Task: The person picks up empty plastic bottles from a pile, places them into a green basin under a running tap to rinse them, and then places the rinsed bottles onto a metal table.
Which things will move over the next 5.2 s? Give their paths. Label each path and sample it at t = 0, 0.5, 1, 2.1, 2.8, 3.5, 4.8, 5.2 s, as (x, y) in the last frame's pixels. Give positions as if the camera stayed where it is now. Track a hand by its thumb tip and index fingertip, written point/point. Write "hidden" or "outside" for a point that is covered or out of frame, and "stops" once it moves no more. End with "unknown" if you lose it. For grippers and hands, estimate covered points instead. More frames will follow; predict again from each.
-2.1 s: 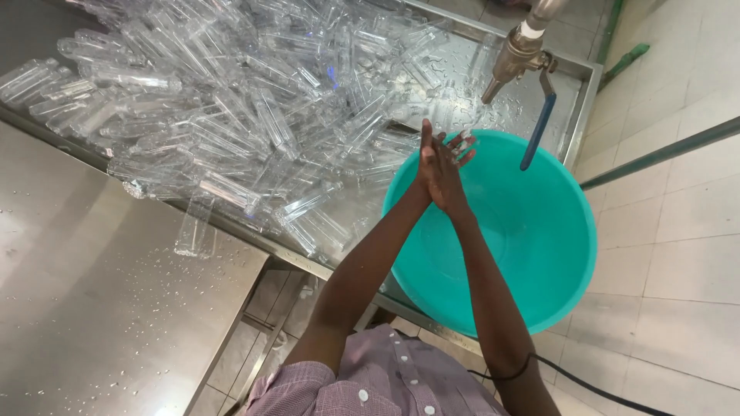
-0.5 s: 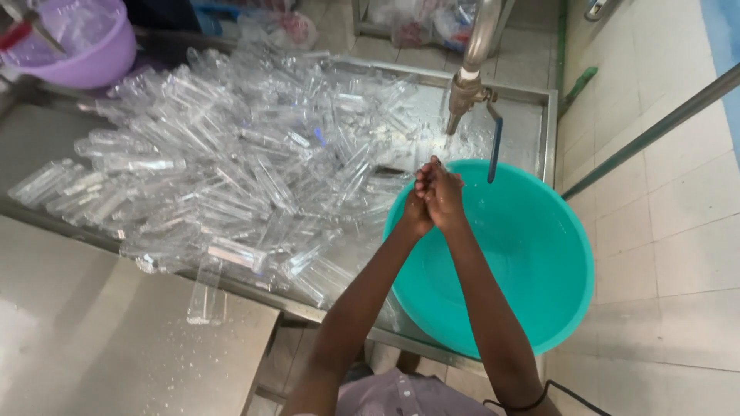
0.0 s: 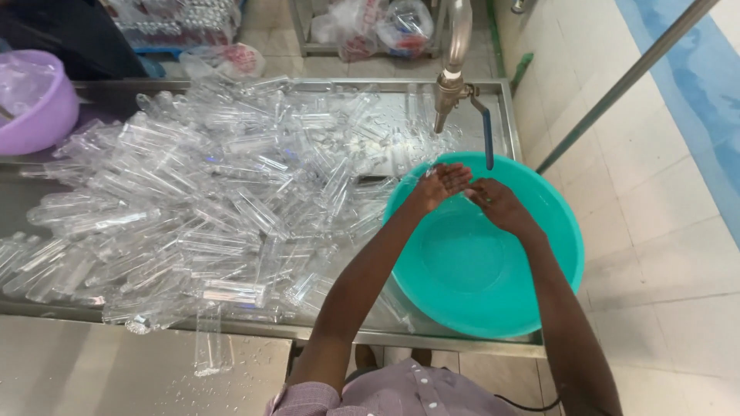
green plastic basin: (484, 245) (482, 236) (526, 214) (507, 221) (490, 224) (474, 227) stops
bunch of clear plastic bottles: hidden hidden hidden hidden hidden (243, 243) (413, 182) (420, 240)
left hand: (444, 163)/(452, 164) (419, 208)/(406, 183) (396, 168)/(388, 148) (374, 173)/(376, 140) (250, 310)/(240, 303) (234, 286)/(204, 299) (397, 234)/(372, 186) (403, 224)/(409, 217)
right hand: (465, 193)/(467, 186) (572, 258)/(588, 251) (592, 173)/(603, 160) (597, 220)/(601, 196) unknown

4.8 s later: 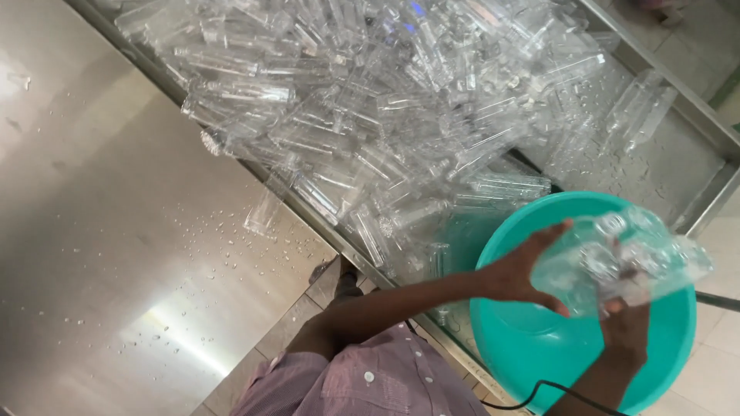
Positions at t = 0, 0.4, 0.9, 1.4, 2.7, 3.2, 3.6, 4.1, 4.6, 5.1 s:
bunch of clear plastic bottles: (616, 261) (532, 280) (532, 280) (532, 280) (532, 280) hidden hidden hidden hidden hidden
bunch of clear plastic bottles: hidden hidden hidden (429, 141) (501, 105) (595, 293) (567, 279) stops
bunch of clear plastic bottles: hidden hidden hidden hidden hidden hidden hidden (366, 174) (369, 166) (382, 173)
left hand: (558, 310)/(562, 220) (565, 296)/(545, 255) (472, 194)/(475, 183) (447, 162)/(446, 163) (469, 184)/(467, 70) (600, 315)/(582, 258) (493, 227)/(480, 186) (353, 182)/(322, 157) (352, 171)/(338, 172) (381, 203)/(359, 185)
right hand: (613, 298)/(610, 248) (592, 301)/(586, 292) (507, 150)/(488, 109) (437, 145)/(435, 115) (509, 165)/(532, 87) (636, 311)/(631, 282) (597, 269)/(613, 256) (388, 213)/(383, 181) (383, 150)/(398, 140) (391, 159)/(395, 143)

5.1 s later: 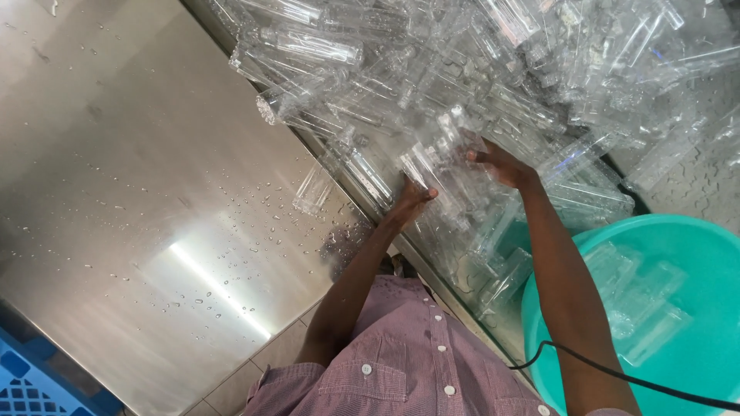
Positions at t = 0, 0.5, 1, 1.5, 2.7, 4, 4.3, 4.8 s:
bunch of clear plastic bottles: (445, 164) (550, 134) (643, 258) (653, 319) (636, 315) (636, 315) (636, 315) hidden
bunch of clear plastic bottles: hidden hidden hidden hidden (478, 242) (525, 208) (556, 257) (623, 327)
left hand: (438, 196)/(412, 169) (503, 227)/(477, 89) (587, 307)/(581, 221) (603, 322)/(622, 275) (438, 254)/(417, 231) (490, 213)/(480, 207) (531, 260)/(527, 246) (522, 329)/(577, 344)
right hand: (464, 156)/(465, 132) (543, 207)/(568, 161) (672, 312)/(739, 241) (647, 345)/(728, 370) (501, 255)/(525, 222) (606, 206)/(554, 186) (618, 258)/(583, 222) (612, 345)/(633, 334)

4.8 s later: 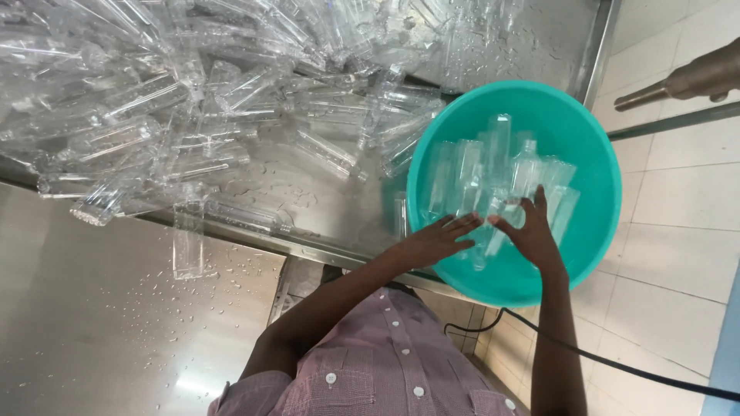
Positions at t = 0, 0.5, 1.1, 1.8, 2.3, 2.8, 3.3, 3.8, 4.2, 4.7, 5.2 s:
bunch of clear plastic bottles: hidden hidden hidden (245, 196) (235, 171) (232, 179) (226, 176) (283, 107) (397, 110) (546, 195) (521, 186)
left hand: (434, 255)/(472, 239) (390, 233)/(405, 224) (216, 255)/(189, 231) (240, 219)/(222, 227) (260, 183)/(217, 212) (232, 191)/(211, 206) (192, 195)/(186, 194) (245, 178)/(221, 105) (343, 169)/(352, 99) (520, 188)/(517, 154) (475, 194)/(475, 164)
right hand: (488, 222)/(503, 202) (477, 241)/(499, 195) (298, 216)/(288, 200) (207, 185)/(191, 133) (235, 183)/(240, 135) (221, 164)/(230, 156) (200, 146)/(211, 144) (297, 150)/(276, 63) (417, 161)/(443, 82) (550, 212)/(588, 190) (527, 222)/(587, 201)

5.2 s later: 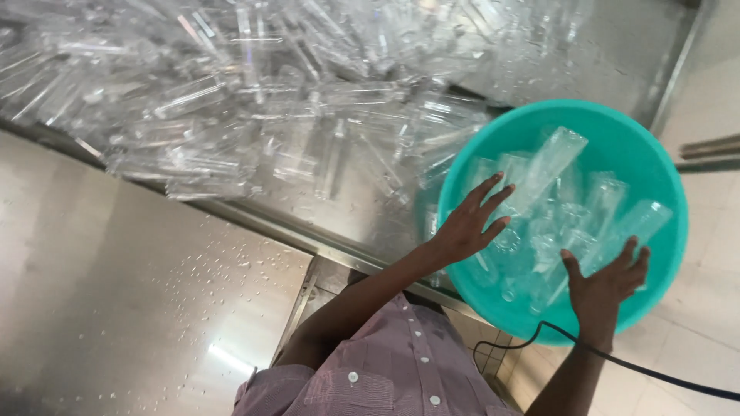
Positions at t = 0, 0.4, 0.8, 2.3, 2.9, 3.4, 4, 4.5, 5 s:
bunch of clear plastic bottles: hidden (338, 158) (333, 151) (327, 168) (344, 184) (432, 195) (535, 166) (520, 169) (520, 169)
left hand: (505, 218)/(508, 186) (331, 188)/(294, 159) (323, 192)/(300, 169) (315, 185)/(304, 164) (313, 159)/(323, 169) (411, 181)/(401, 175) (520, 187)/(501, 129) (508, 174)/(494, 126) (475, 179)/(456, 138)
right hand: (560, 253)/(633, 238) (386, 187)/(385, 160) (371, 175)/(382, 136) (349, 167)/(358, 152) (356, 147)/(370, 143) (470, 174)/(467, 159) (568, 156)/(602, 140) (538, 168)/(567, 137) (501, 182)/(554, 161)

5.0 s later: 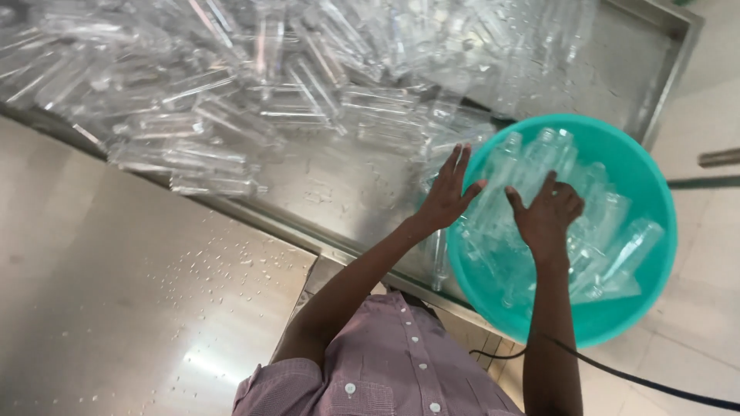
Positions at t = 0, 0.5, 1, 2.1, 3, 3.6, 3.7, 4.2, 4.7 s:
bunch of clear plastic bottles: hidden hidden hidden (333, 167) (346, 155) (348, 179) (347, 182) (352, 174) (354, 174)
left hand: (483, 185)/(466, 145) (310, 202)/(303, 193) (352, 198)/(356, 191) (217, 20)/(214, 25) (307, 143)/(301, 139) (310, 201)/(270, 189) (325, 222)/(281, 201) (320, 219)/(307, 213) (311, 175)/(323, 164)
right hand: (506, 190)/(556, 172) (401, 168)/(389, 117) (365, 141)/(371, 91) outside (375, 89)/(386, 68) (377, 159)/(423, 122) (373, 159)/(421, 121) (386, 156)/(426, 129) (395, 161)/(408, 161)

